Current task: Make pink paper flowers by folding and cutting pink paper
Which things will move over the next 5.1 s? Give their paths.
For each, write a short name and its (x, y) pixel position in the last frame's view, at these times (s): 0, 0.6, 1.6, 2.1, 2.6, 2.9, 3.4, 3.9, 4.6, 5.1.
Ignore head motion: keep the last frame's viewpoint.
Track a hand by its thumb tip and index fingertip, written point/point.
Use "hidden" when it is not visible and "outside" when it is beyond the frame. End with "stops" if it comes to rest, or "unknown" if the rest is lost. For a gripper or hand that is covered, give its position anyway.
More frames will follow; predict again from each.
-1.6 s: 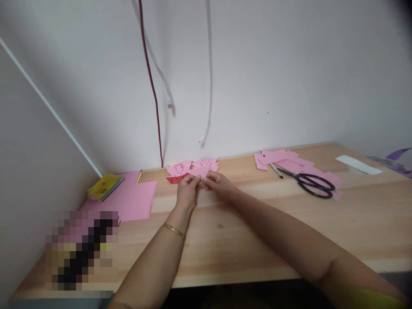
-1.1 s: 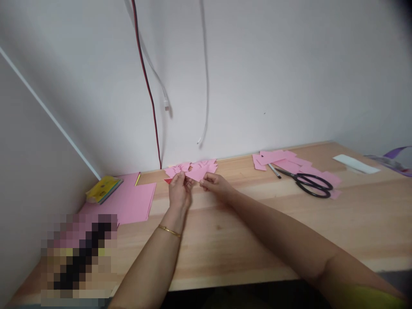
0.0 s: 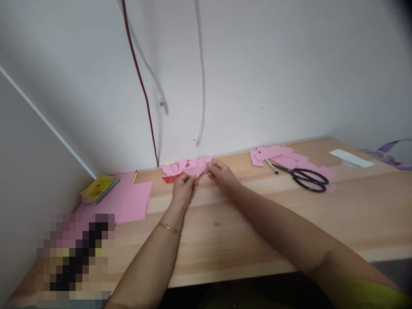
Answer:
left hand: (197, 175)/(194, 181) (193, 176)/(196, 175) (199, 176)/(194, 179) (202, 178)/(195, 183) (200, 176)/(196, 179) (197, 175)/(194, 182) (200, 176)/(197, 183) (186, 169)/(186, 177) (200, 178)/(198, 186) (200, 181)/(196, 186)
right hand: (207, 166)/(207, 168) (205, 167)/(202, 167) (212, 160)/(207, 166) (205, 169)/(208, 175) (201, 175)/(204, 179) (200, 178)/(202, 181) (200, 180)/(202, 185) (199, 180)/(203, 185) (201, 180)/(201, 180) (202, 182)/(198, 180)

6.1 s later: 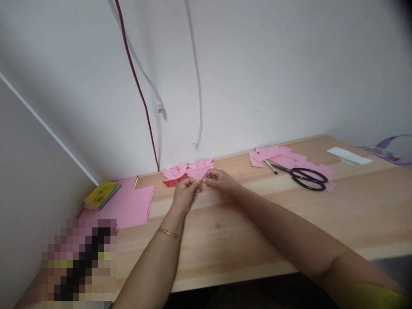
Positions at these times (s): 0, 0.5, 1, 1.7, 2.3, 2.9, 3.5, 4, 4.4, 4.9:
left hand: (200, 181)/(198, 188) (202, 182)/(199, 188) (186, 175)/(185, 181) (204, 186)/(201, 188) (197, 186)/(197, 189) (199, 180)/(197, 183) (198, 179)/(197, 179) (190, 175)/(189, 174) (193, 178)/(187, 182) (194, 178)/(189, 180)
right hand: (205, 181)/(206, 181) (204, 184)/(206, 186) (202, 186)/(207, 188) (204, 187)/(204, 190) (204, 187)/(203, 190) (203, 185)/(207, 187) (206, 178)/(208, 179) (206, 178)/(208, 183) (218, 167)/(215, 166) (302, 179)/(299, 174)

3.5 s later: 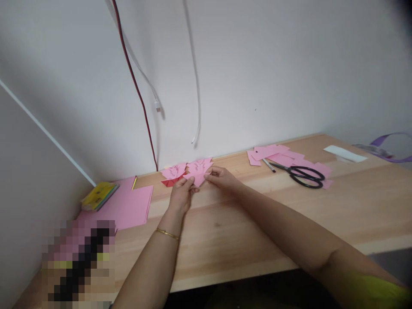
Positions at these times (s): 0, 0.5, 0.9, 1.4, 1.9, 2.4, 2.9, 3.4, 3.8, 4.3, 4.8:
folded pink paper triangle: (196, 179) (195, 179) (196, 177) (195, 181) (200, 181) (204, 183) (208, 188) (208, 189) (210, 190) stops
black scissors: (298, 173) (298, 173) (298, 173) (292, 173) (292, 178) (222, 186) (225, 193) stops
left hand: (197, 178)/(196, 179) (189, 174)/(188, 174) (192, 177)/(186, 181) (193, 178)/(188, 180) (197, 179)/(192, 179) (201, 180)/(200, 176) (207, 184)/(207, 180) (208, 184)/(208, 180) stops
right hand: (205, 177)/(207, 178) (205, 178)/(207, 183) (217, 166)/(214, 165) (300, 177)/(296, 172) (281, 187)/(277, 167) (219, 194)/(213, 182) (223, 197)/(215, 192) (223, 198)/(213, 190) (222, 198)/(213, 188) (223, 198)/(215, 191) (222, 199)/(216, 193)

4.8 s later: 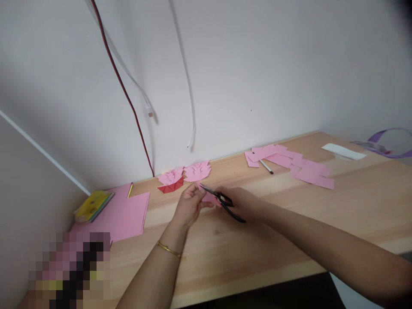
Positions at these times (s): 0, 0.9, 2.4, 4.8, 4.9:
folded pink paper triangle: (209, 198) (212, 201) (197, 188) (192, 184) (194, 185)
black scissors: (223, 201) (223, 200) (258, 156) (279, 164) (279, 164)
left hand: (207, 190)/(207, 187) (208, 190)/(209, 190) (198, 185)/(195, 181) stops
right hand: (221, 205)/(214, 198) (221, 206)/(213, 198) (255, 160)/(257, 154) (317, 197)/(348, 208) (294, 199)/(313, 207)

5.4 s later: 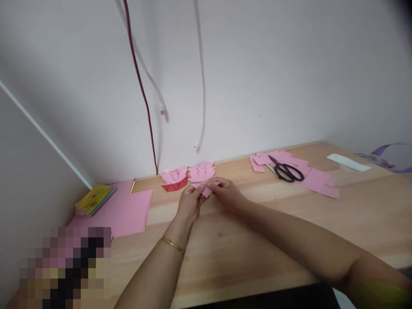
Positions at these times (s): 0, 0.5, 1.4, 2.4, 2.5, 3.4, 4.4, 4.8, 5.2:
left hand: (206, 185)/(205, 183) (197, 180)/(200, 177) (204, 190)/(203, 191) (190, 180)/(190, 187) (187, 179)/(188, 184) (197, 191)/(200, 191) (205, 188)/(204, 192) (200, 184)/(196, 191) (193, 179)/(193, 192)
right hand: (207, 185)/(206, 188) (211, 181)/(213, 192) (212, 190)/(212, 192) (214, 182)/(216, 186) (215, 182)/(216, 185) (212, 184)/(212, 188) (209, 190)/(208, 192) (211, 187)/(216, 193) (211, 185)/(219, 192)

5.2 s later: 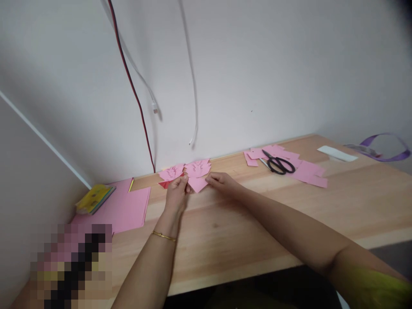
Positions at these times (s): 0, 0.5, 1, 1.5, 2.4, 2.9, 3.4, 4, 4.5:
left hand: (188, 174)/(189, 187) (202, 184)/(199, 188) (201, 183)/(197, 189) (204, 186)/(201, 191) (194, 178)/(191, 183) (192, 177)/(193, 184) (203, 182)/(202, 183) (197, 181)/(197, 185) (192, 178)/(190, 181)
right hand: (206, 179)/(214, 186) (206, 179)/(209, 181) (214, 167)/(216, 173) (208, 178)/(208, 180) (204, 188)/(201, 187) (206, 180)/(207, 180) (204, 184)/(204, 184) (210, 184)/(211, 184) (209, 178)/(207, 172)

